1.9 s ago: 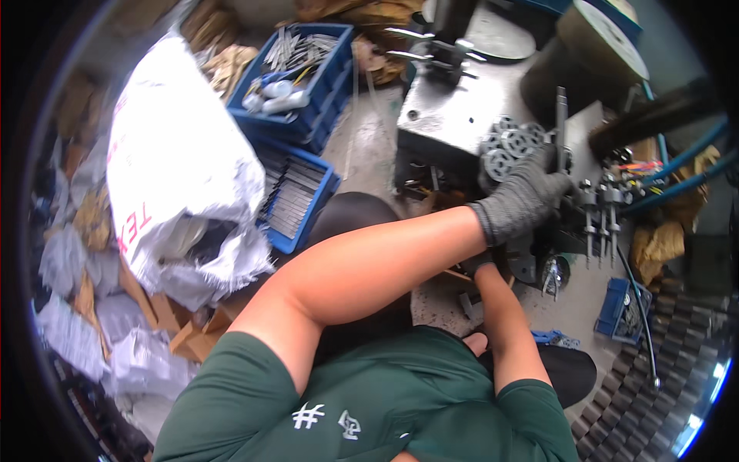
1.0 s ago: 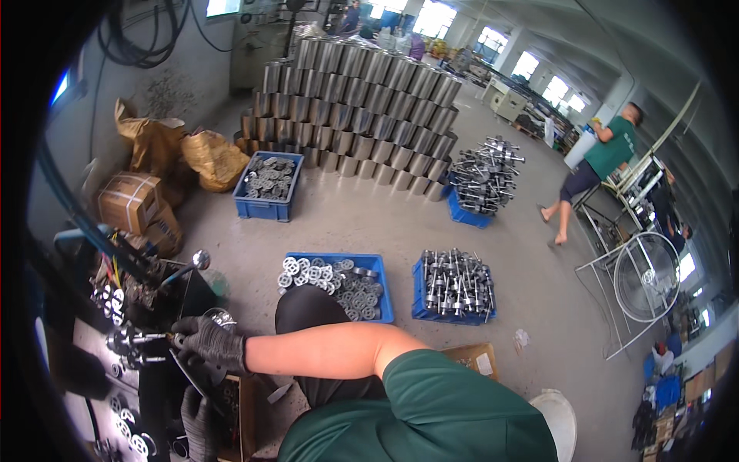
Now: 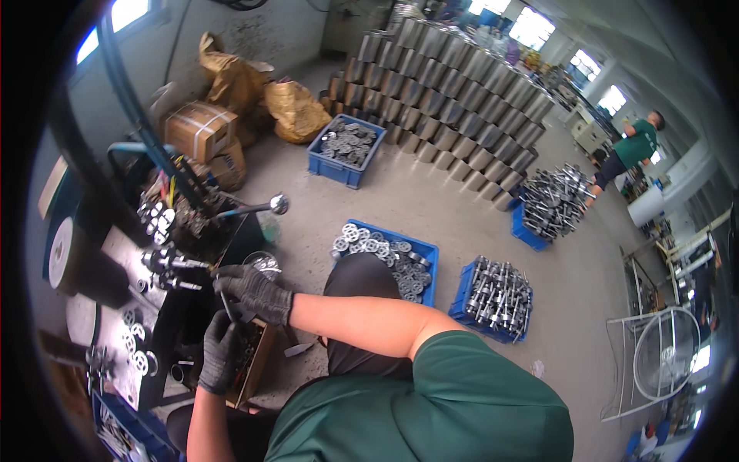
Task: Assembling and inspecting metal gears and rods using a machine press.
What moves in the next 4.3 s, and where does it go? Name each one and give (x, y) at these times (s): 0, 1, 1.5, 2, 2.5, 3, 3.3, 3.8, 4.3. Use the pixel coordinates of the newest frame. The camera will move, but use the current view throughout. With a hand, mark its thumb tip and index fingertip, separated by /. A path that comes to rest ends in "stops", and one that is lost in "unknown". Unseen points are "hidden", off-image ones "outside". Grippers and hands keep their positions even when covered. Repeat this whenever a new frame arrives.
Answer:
stepped steel shaft: (225, 304) (138, 333) (124, 317) hidden hidden hidden hidden hidden (237, 368)
slotted metal gear: hidden hidden hidden hidden hidden hidden (214, 342) (240, 370) (218, 340)
slotted metal gear: hidden hidden hidden hidden hidden (173, 349) (196, 334) (213, 368) (120, 364)
left hand: (237, 326)/(240, 316) (169, 358)/(172, 351) (144, 341)/(152, 324) (147, 342)/(157, 332) (143, 340)/(155, 328) (144, 343)/(155, 331) (150, 357)/(170, 345) (194, 365)/(218, 361) (124, 362)/(118, 361)
right hand: (217, 287)/(211, 280) (140, 335)/(135, 329) (144, 342)/(141, 338) (144, 352)/(146, 336) (144, 352)/(156, 331) (169, 356)/(173, 355) (207, 341)/(208, 341) (237, 372)/(237, 375) (217, 323)/(200, 339)

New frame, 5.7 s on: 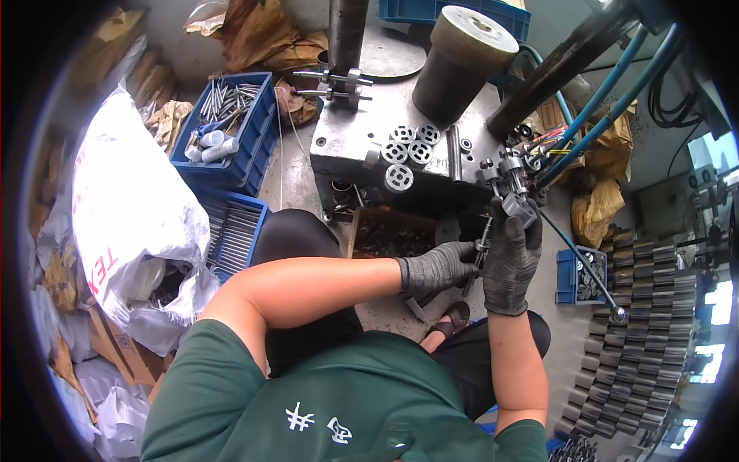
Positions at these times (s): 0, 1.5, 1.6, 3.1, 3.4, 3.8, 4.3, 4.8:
stepped steel shaft: (483, 243) (455, 199) (455, 198) outside outside (481, 1) stops
steel sleeve tube: (454, 152) (452, 154) (453, 153) outside outside outside outside outside
slotted metal gear: (520, 210) (482, 18) (485, 21) (499, 28) stops
press lever with ball knob: (583, 260) hidden hidden (596, 209) (595, 210) (597, 228) (578, 251) (562, 268)
small steel collar ring: (482, 246) (455, 187) (454, 186) outside outside hidden hidden hidden
left hand: (481, 272)/(488, 257) (463, 208)/(462, 195) (462, 209)/(463, 196) outside outside outside outside (494, 1)/outside
right hand: (513, 219)/(524, 197) (480, 23)/(498, 16) (477, 23)/(497, 14) (638, 172)/(637, 172) (636, 174)/(636, 175) (634, 207)/(638, 196) (586, 289)/(585, 267) (558, 323)/(559, 322)

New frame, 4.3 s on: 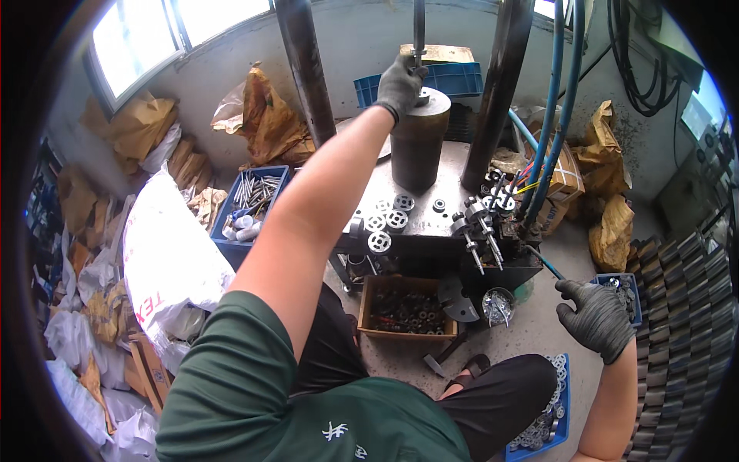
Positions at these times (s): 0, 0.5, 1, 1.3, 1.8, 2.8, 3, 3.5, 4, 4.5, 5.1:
stepped steel shaft: (418, 72) (420, 70) (421, 68) (420, 70) (419, 69) (416, 73) (421, 73) (418, 82) stops
steel sleeve tube: (419, 23) (423, 21) (422, 20) (421, 24) (419, 30) (417, 38) (422, 37) (420, 40) (421, 46) (418, 48) (420, 53)
press lever with ball knob: (554, 271) (547, 294) (549, 291) (553, 291) (552, 297) (552, 281) (549, 296) (551, 292) (549, 296) (553, 285) (553, 287)
left hand: (425, 68)/(416, 59) (426, 70)/(421, 69) stops
right hand: (567, 307)/(565, 285) (551, 350)/(553, 349) (552, 342)/(559, 344) (559, 340)/(562, 338) (555, 352)/(554, 348) (568, 320)/(568, 310) (547, 354)/(550, 353) (556, 345)/(555, 336) (546, 353)/(553, 353) (563, 333)/(560, 323) (562, 337)/(558, 326)

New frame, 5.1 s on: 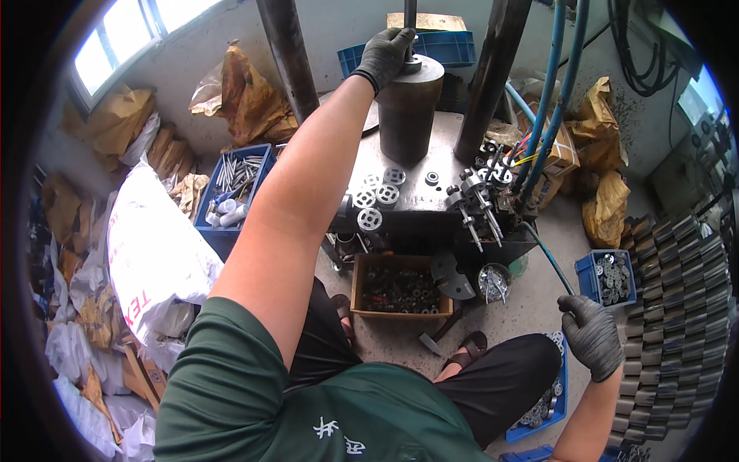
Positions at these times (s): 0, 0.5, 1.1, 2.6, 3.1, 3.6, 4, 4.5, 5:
stepped steel shaft: (409, 55) (410, 55) (407, 54) (448, 252) (423, 231) (426, 231) (422, 224) (423, 223) (430, 219)
steel sleeve tube: (410, 20) (410, 23) (407, 20) (410, 183) stops
slotted metal gear: (411, 65) (411, 65) (411, 65) (448, 272) (433, 254) (435, 258) (436, 250) stops
press lever with ball knob: (554, 264) (568, 249) (578, 193) (569, 256) stops
small steel collar ring: hidden hidden hidden (452, 262) (430, 242) (434, 242) (432, 234) (432, 233) (439, 232)
left hand: (412, 31)/(414, 40) (411, 29)/(414, 38) (418, 35)/(416, 36) (453, 270)/(460, 251) (432, 247)/(434, 226) (435, 250)/(439, 230) (427, 240)/(434, 213) (434, 239)/(431, 204) (432, 240)/(427, 202)
right hand: (566, 318)/(561, 306) (603, 248)/(602, 234) (601, 100)/(614, 106) (476, 262)/(455, 253) (463, 255)/(437, 254) (458, 251)/(436, 243) (456, 264)/(438, 242) (453, 262)/(439, 238) (467, 249)/(439, 251)

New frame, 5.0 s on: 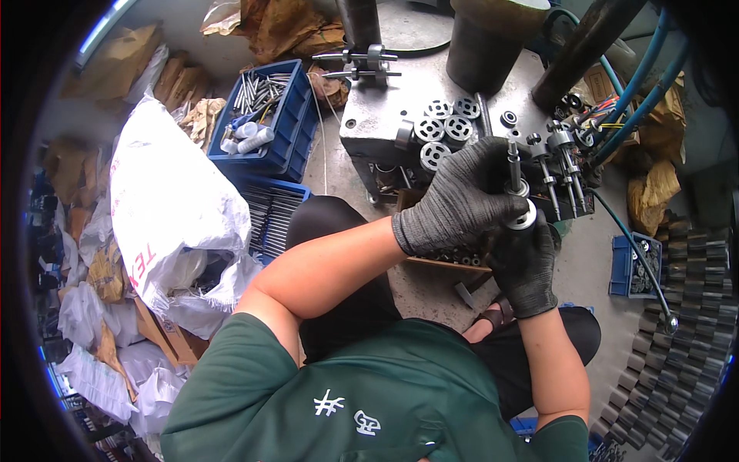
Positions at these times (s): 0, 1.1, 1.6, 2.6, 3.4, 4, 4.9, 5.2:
stepped steel shaft: (515, 173) (535, 181) (528, 173) (311, 115) (323, 120) stops
slotted metal gear: (520, 214) (520, 218) (524, 219) (325, 134) (332, 137) stops
small steel collar ring: (517, 188) (528, 193) (527, 188) hidden (326, 125) stops
left hand: (525, 205)/(524, 155) (528, 213)/(529, 162) (532, 202)/(529, 156) (324, 117)/(318, 110) (267, 126)/(271, 117) (297, 224)/(293, 224) (291, 185)/(292, 186) (297, 192)/(295, 191)
right hand: (543, 214)/(510, 209) (541, 218)/(512, 210) (538, 224)/(506, 213) (523, 228)/(495, 227) (510, 229)/(489, 227) (499, 263)/(491, 264) (468, 247)/(471, 243) (454, 246)/(447, 226)

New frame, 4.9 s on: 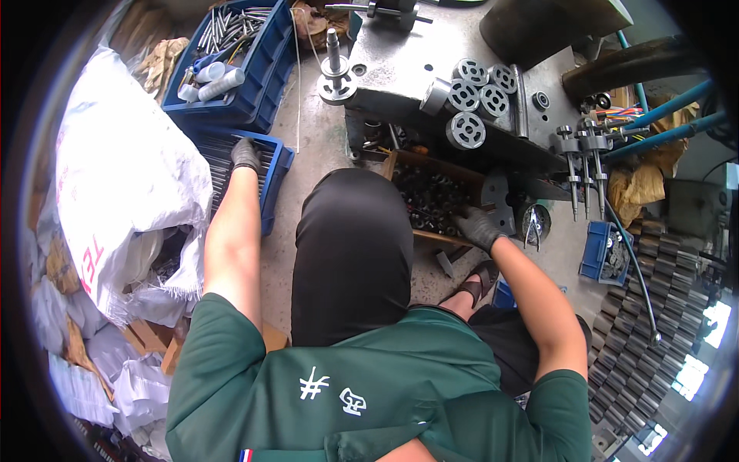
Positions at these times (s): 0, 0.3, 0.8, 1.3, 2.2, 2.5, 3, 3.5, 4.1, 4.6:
stepped steel shaft: hidden (244, 148) (223, 163) (457, 143) (554, 231) (550, 227) (551, 226) (544, 212) (495, 135) hidden
small steel collar ring: hidden hidden hidden hidden (586, 208) (581, 208) (578, 211) (540, 211) hidden hidden
left hand: (249, 138)/(250, 139) (258, 146)/(255, 145) (240, 165)/(239, 160) (453, 128)/(481, 75) (535, 269)/(536, 246) (530, 259)/(524, 236) (529, 255)/(528, 233) (526, 239)/(523, 222) (443, 107)/(425, 101) (443, 91)/(455, 100)
right hand: (451, 217)/(453, 211) (434, 213)/(428, 190) (417, 197)/(414, 181) (457, 230)/(440, 215) (589, 225)/(593, 198) (599, 224)/(596, 200) (593, 216)/(576, 192) (556, 212)/(536, 192) (497, 141)/(504, 133) (459, 132)/(463, 115)

